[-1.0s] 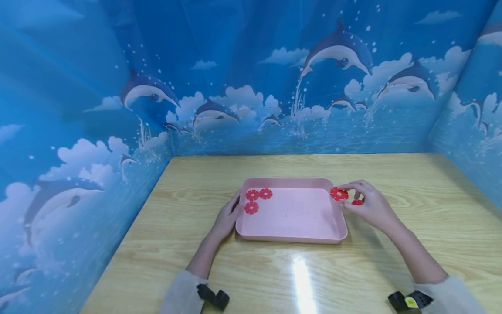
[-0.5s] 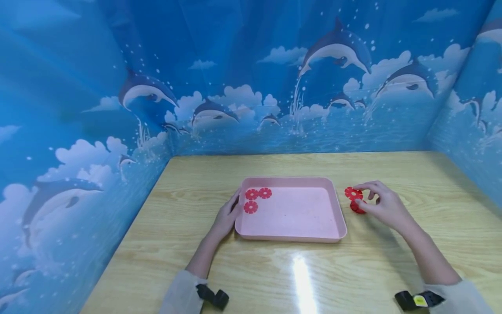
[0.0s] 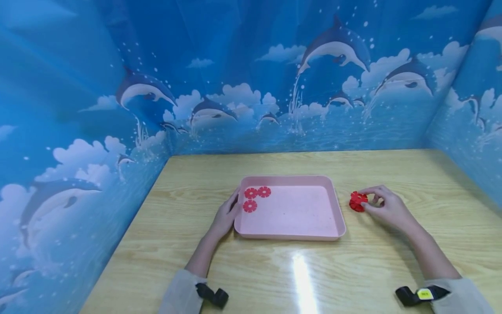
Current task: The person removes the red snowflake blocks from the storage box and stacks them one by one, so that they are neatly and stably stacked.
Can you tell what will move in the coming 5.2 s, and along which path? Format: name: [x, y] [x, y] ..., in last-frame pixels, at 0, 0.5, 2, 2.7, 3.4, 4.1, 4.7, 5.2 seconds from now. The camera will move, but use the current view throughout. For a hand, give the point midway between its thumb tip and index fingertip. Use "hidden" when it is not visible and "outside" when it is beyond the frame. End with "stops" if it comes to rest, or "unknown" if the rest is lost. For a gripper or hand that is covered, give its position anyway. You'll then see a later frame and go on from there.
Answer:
right hand: [361, 199] [362, 203] [361, 203] [361, 201] [321, 191] [271, 188] [263, 193] [264, 192]

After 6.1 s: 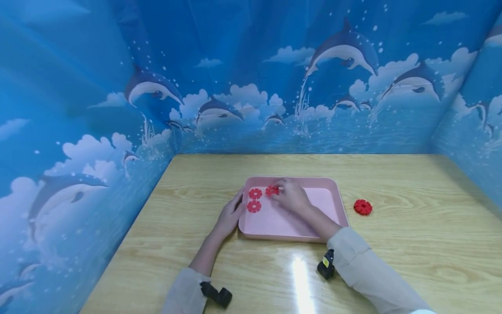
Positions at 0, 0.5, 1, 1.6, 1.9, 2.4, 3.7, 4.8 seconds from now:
red snowflake block: [272, 191] [284, 192] [296, 194] [321, 192] [336, 191] [356, 193] [366, 203] [364, 206]
right hand: [270, 192] [284, 193] [297, 195] [323, 194] [337, 194] [358, 195] [369, 206] [368, 207]

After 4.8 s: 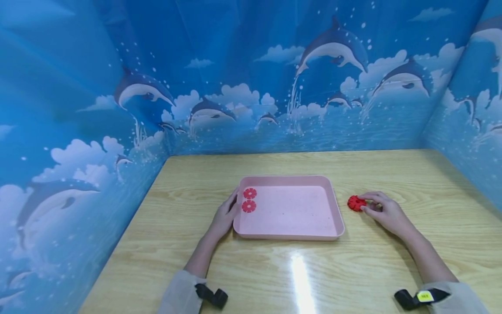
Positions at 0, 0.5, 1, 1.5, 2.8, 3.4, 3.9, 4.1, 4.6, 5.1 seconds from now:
red snowflake block: [249, 206] [249, 206] [249, 206] [249, 206] [248, 207] [251, 208] [258, 203] [264, 202] [284, 199] [302, 196]
right hand: [360, 203] [361, 202] [341, 195] [285, 194] [250, 208] [251, 209] [258, 206] [265, 204] [286, 200] [304, 198]

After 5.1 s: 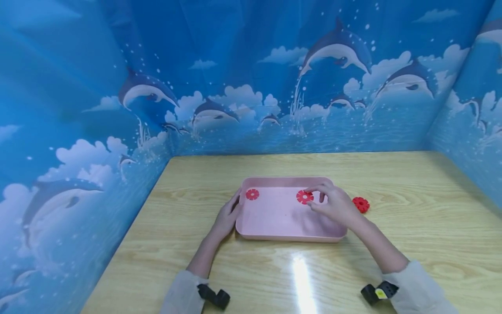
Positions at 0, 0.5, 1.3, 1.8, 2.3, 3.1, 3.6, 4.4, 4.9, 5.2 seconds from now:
red snowflake block: [305, 197] [325, 194] [356, 192] [362, 194] [363, 199] [362, 202] stops
right hand: [306, 199] [328, 196] [358, 193] [365, 196] [366, 200] [366, 202] [365, 203] [364, 201] [340, 195] [310, 191]

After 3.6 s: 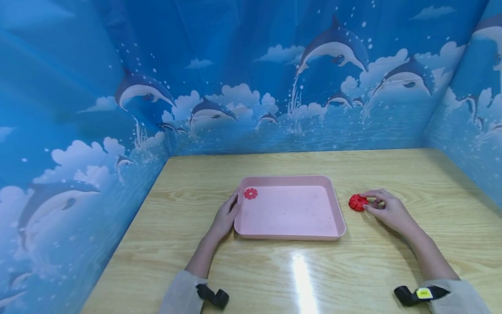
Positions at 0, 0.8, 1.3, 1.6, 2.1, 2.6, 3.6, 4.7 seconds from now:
right hand: [363, 201] [362, 199] [338, 194] [308, 190] [270, 189] [253, 193] [251, 195] [259, 196]

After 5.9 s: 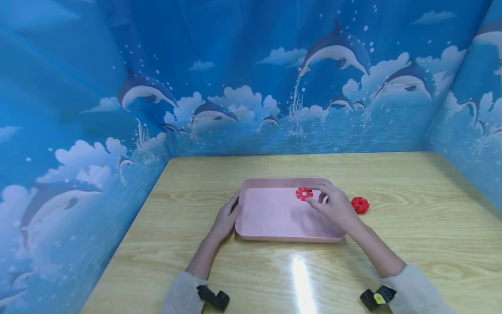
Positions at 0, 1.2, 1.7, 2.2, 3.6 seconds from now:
red snowflake block: [304, 194] [360, 195] [363, 200] stops
right hand: [307, 196] [363, 197] [367, 201] stops

